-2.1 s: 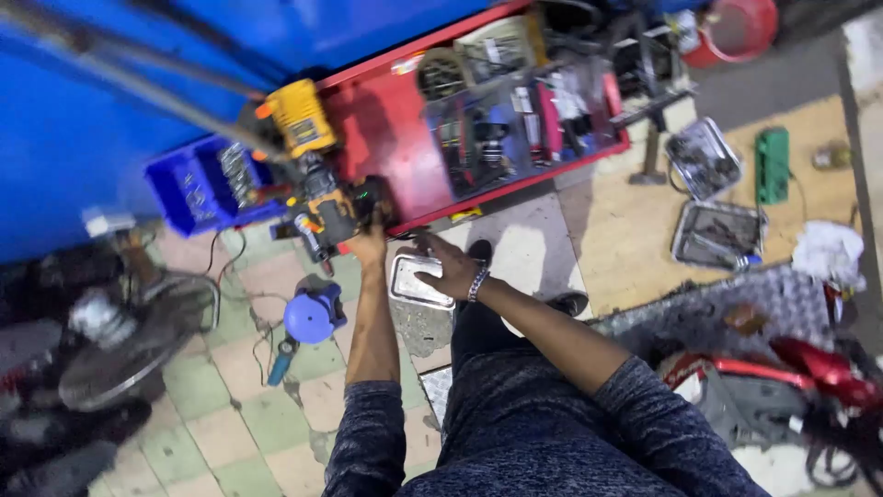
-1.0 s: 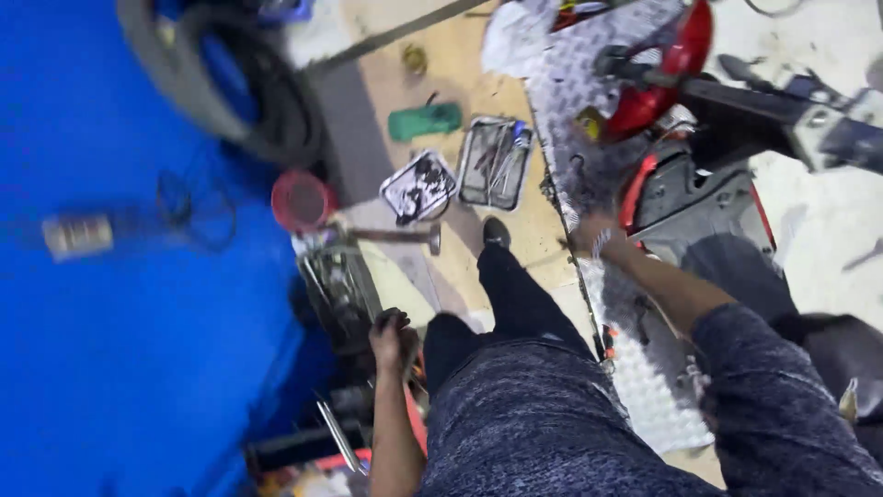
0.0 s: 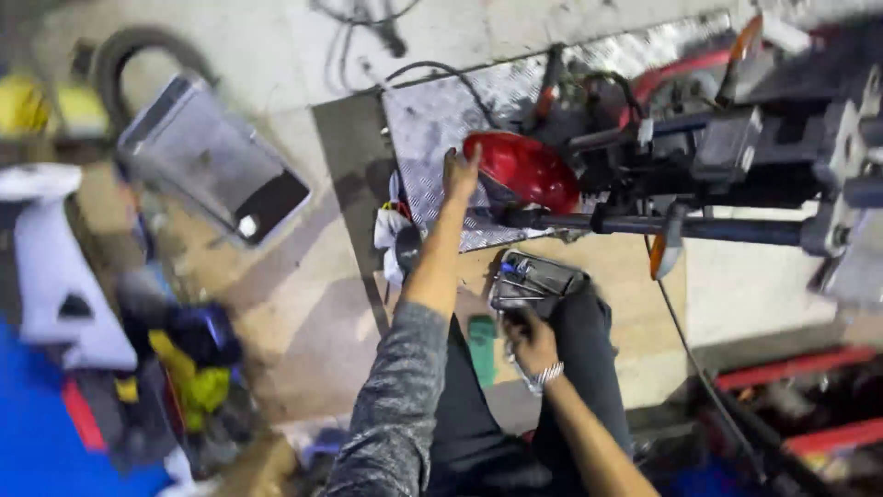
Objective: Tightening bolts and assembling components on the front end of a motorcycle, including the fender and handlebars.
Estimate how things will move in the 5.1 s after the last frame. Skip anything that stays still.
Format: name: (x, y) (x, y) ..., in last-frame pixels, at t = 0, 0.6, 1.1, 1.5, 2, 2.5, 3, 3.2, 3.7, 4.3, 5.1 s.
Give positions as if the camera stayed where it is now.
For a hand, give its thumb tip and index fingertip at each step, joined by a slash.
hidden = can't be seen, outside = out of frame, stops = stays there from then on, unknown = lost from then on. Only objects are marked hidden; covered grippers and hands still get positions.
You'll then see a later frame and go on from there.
front fork assembly with red fender: (635, 179) (605, 211) (604, 204) (592, 181) (609, 169) (612, 166) (619, 163) (616, 160) (624, 158) (623, 159) (621, 149)
left hand: (472, 161)/(473, 143) (504, 251)/(482, 255) (472, 154)/(456, 156) (478, 159)/(495, 141) (488, 166)/(500, 153) (493, 171)/(501, 163) (481, 182)/(492, 162) (489, 164)/(502, 144) (484, 170)/(498, 152) (493, 176)/(500, 163) (489, 158)/(498, 142)
right hand: (511, 327)/(510, 315) (517, 295)/(524, 296) (481, 248)/(501, 250) (488, 225)/(512, 217) (502, 224)/(515, 222) (518, 228)/(511, 219) (490, 212)/(511, 222) (496, 211)/(516, 225) (503, 212)/(524, 222) (503, 211)/(524, 219) (479, 193)/(506, 212)

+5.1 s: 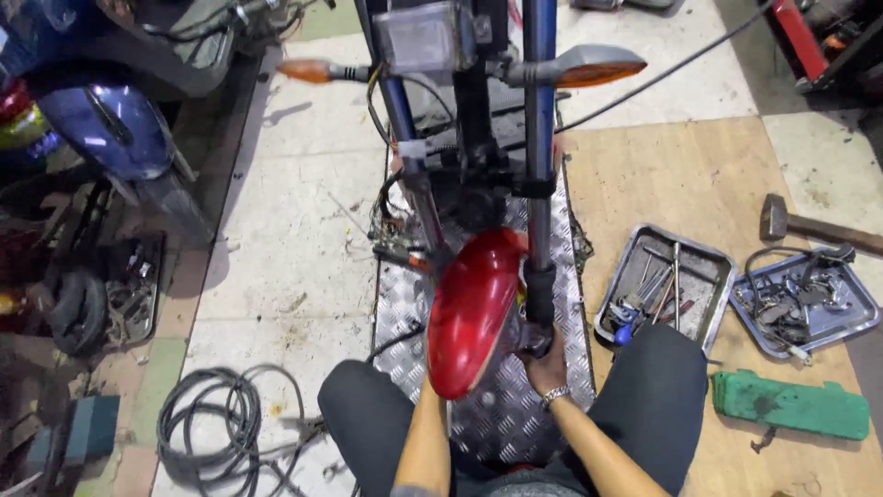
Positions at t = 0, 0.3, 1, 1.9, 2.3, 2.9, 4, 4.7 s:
front fork assembly with red fender: (479, 179) (490, 179) (482, 186) (494, 190) (495, 194) (485, 192) (452, 108) (439, 60)
left hand: (455, 331)/(441, 317) (497, 345)/(464, 331) (476, 340)/(458, 329) (484, 333)/(460, 320) (453, 348)/(429, 312) (428, 335)/(427, 320) (423, 72)/(376, 49) (462, 104)/(374, 47)
right hand: (511, 352)/(544, 319) (539, 339)/(557, 308) (527, 353)/(555, 318) (533, 341)/(558, 313) (543, 341)/(565, 312) (518, 360)/(548, 323) (577, 251)/(610, 192) outside

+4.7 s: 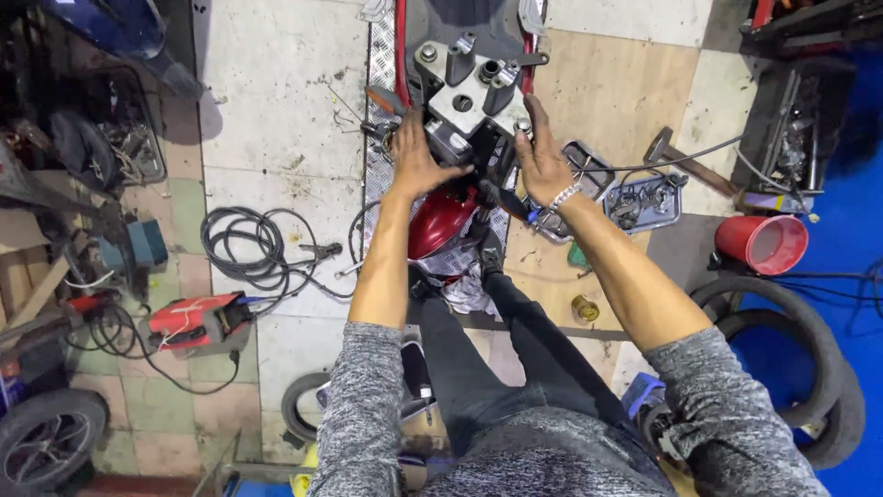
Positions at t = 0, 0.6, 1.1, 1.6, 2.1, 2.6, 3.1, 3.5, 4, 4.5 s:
front fork assembly with red fender: (462, 155) (463, 151) (478, 160) (478, 160) (412, 184) (412, 184) (412, 184) (412, 184) (412, 184) (450, 150)
long T-handle socket wrench: (563, 196) (563, 196) (563, 196) (563, 196) (563, 196) (563, 196) (556, 205) (571, 190) (673, 292) (571, 252)
left hand: (469, 175)/(421, 111) (473, 172)/(414, 112) (485, 172)/(429, 133) (475, 170)/(443, 152) (467, 237)/(443, 221) (597, 283)/(583, 281) (545, 227)/(537, 223) (553, 214)/(544, 213) (586, 306)/(580, 298) (467, 169)/(430, 140)
right hand: (521, 131)/(529, 94) (512, 133)/(524, 94) (547, 106)/(546, 76) (552, 81)/(547, 57) (569, 224)/(576, 213) (628, 320)/(593, 314) (545, 302)/(541, 296) (559, 287)/(554, 285) (666, 291)/(652, 308) (585, 309)/(576, 298)

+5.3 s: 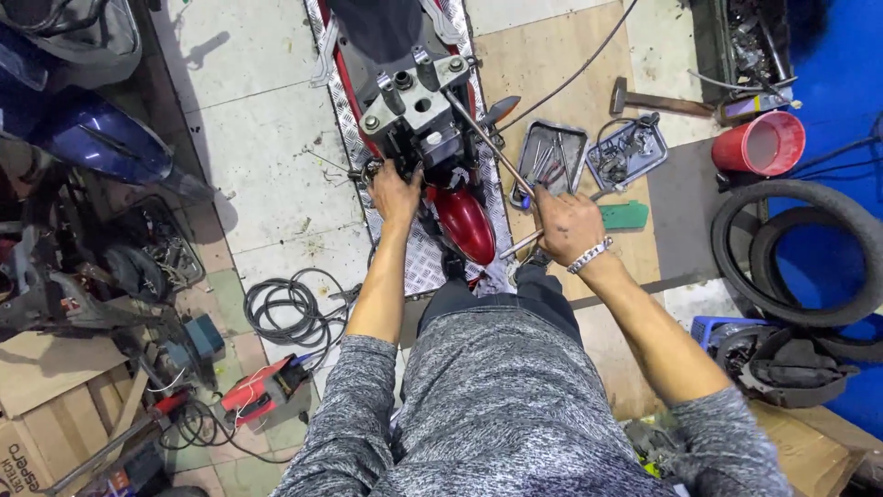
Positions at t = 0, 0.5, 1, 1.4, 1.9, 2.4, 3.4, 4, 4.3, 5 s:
long T-handle socket wrench: (497, 152) (502, 145) (503, 148) (499, 145) (503, 146) (504, 143) (495, 139) (458, 184) stops
left hand: (422, 173)/(394, 163) (410, 166)/(386, 164) (419, 148)/(367, 145) (419, 146)/(365, 143) (418, 148)/(365, 144) (420, 148)/(366, 143) (416, 150)/(365, 143) (417, 146)/(366, 139) stops
right hand: (544, 216)/(535, 190) (543, 192)/(546, 188) (541, 197)/(540, 186) (538, 197)/(540, 189) (547, 196)/(540, 179) (542, 195)/(542, 178) (533, 174)/(536, 182) (500, 228)/(500, 227) (494, 224)/(493, 225) (491, 231)/(488, 216)

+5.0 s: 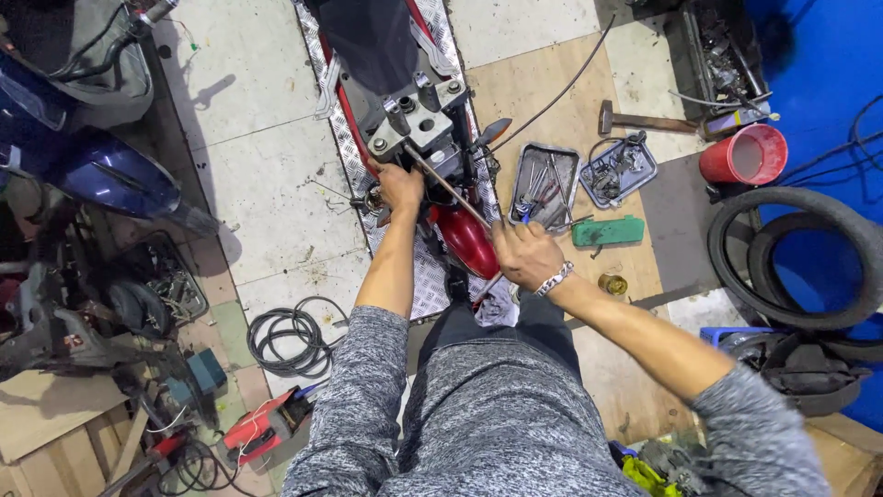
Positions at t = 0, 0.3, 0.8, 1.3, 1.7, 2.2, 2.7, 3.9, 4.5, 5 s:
long T-handle socket wrench: (458, 197) (452, 198) (465, 186) (459, 193) (460, 198) (466, 206) (572, 236) (604, 2) hidden hidden
left hand: (416, 166)/(377, 163) (419, 169)/(378, 165) (415, 168)/(376, 164) (417, 168)/(375, 164) (419, 164)/(376, 164) (414, 167)/(392, 166) (515, 241)/(503, 225) outside outside outside
right hand: (499, 240)/(495, 226) (489, 244)/(485, 225) (517, 223)/(511, 206) (506, 231)/(499, 217) (491, 237)/(498, 233) (521, 248)/(519, 240) (580, 264)/(573, 254) outside outside outside

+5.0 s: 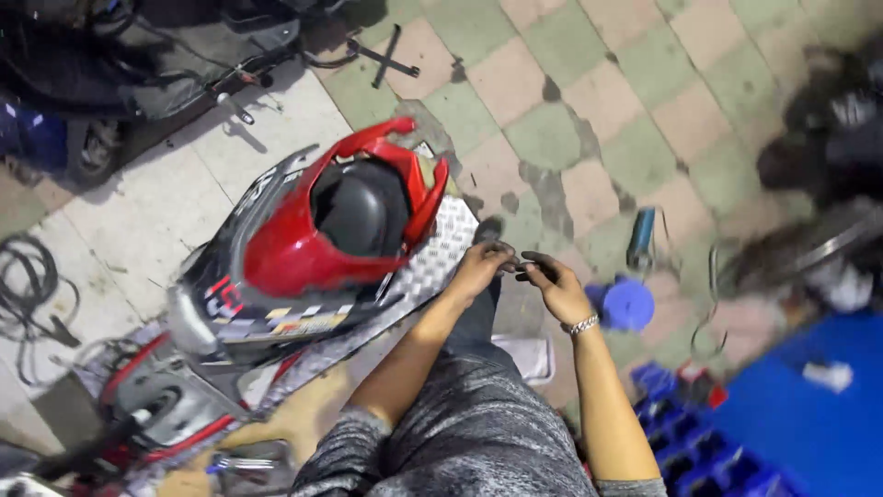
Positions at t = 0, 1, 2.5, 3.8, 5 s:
black handlebar with grips and cables: (186, 58) (186, 58) outside (446, 389) outside
left hand: (515, 250)/(511, 250) (355, 37)/(360, 44) outside (635, 387)/(629, 411) outside
right hand: (519, 265)/(519, 255) outside outside (333, 437)/(340, 380) outside

